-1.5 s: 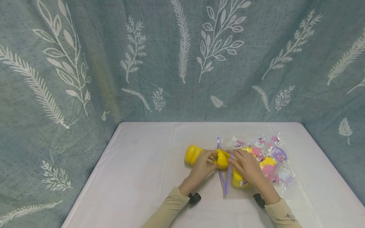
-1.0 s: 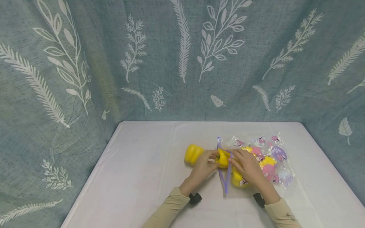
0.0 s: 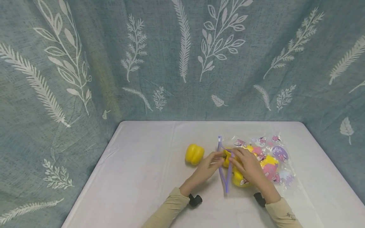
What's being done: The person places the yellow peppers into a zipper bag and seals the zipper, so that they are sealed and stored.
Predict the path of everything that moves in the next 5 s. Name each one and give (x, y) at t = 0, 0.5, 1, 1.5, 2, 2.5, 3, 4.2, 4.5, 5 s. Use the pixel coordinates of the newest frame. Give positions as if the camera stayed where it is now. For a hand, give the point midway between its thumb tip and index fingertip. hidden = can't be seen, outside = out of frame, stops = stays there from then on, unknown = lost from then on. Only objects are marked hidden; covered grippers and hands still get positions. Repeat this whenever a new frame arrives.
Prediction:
left hand: (215, 155) (218, 159) (221, 160) (223, 162) (221, 162) (213, 159) (203, 154) (188, 152) stops

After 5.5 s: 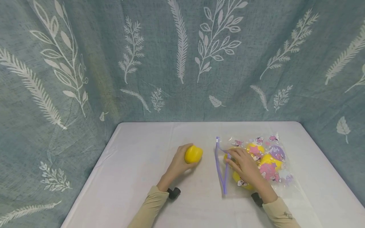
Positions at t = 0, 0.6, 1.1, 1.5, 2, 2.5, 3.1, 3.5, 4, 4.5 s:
yellow bell pepper: (193, 155) (200, 155) (213, 165) (213, 165) (214, 165) (216, 164) (220, 164) (220, 164) stops
left hand: (187, 152) (191, 154) (202, 160) (206, 162) (206, 163) (209, 161) stops

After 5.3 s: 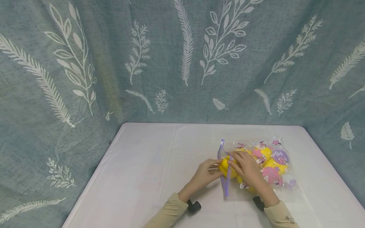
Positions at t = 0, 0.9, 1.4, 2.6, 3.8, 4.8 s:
yellow bell pepper: (228, 167) (234, 171) (237, 172) stops
left hand: (215, 165) (219, 167) (221, 168) (222, 171) (217, 174) (219, 176)
right hand: (219, 156) (218, 156) (218, 155) (217, 154) (220, 147) (215, 140)

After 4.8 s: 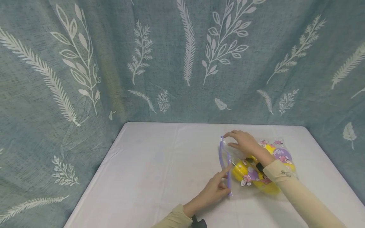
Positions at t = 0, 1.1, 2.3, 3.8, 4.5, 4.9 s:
left hand: (223, 176) (224, 180) (224, 162) (217, 143) stops

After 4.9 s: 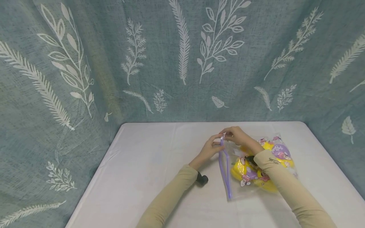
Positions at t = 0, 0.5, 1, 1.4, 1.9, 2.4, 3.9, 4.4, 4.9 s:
left hand: (215, 140) (214, 142) (214, 144) (214, 145) (214, 145) (214, 146) (217, 158) (218, 160) (219, 164)

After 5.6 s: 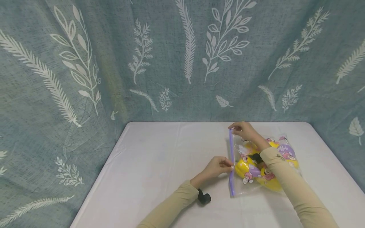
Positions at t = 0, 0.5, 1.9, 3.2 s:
left hand: (224, 166) (224, 172) (223, 185) (223, 185)

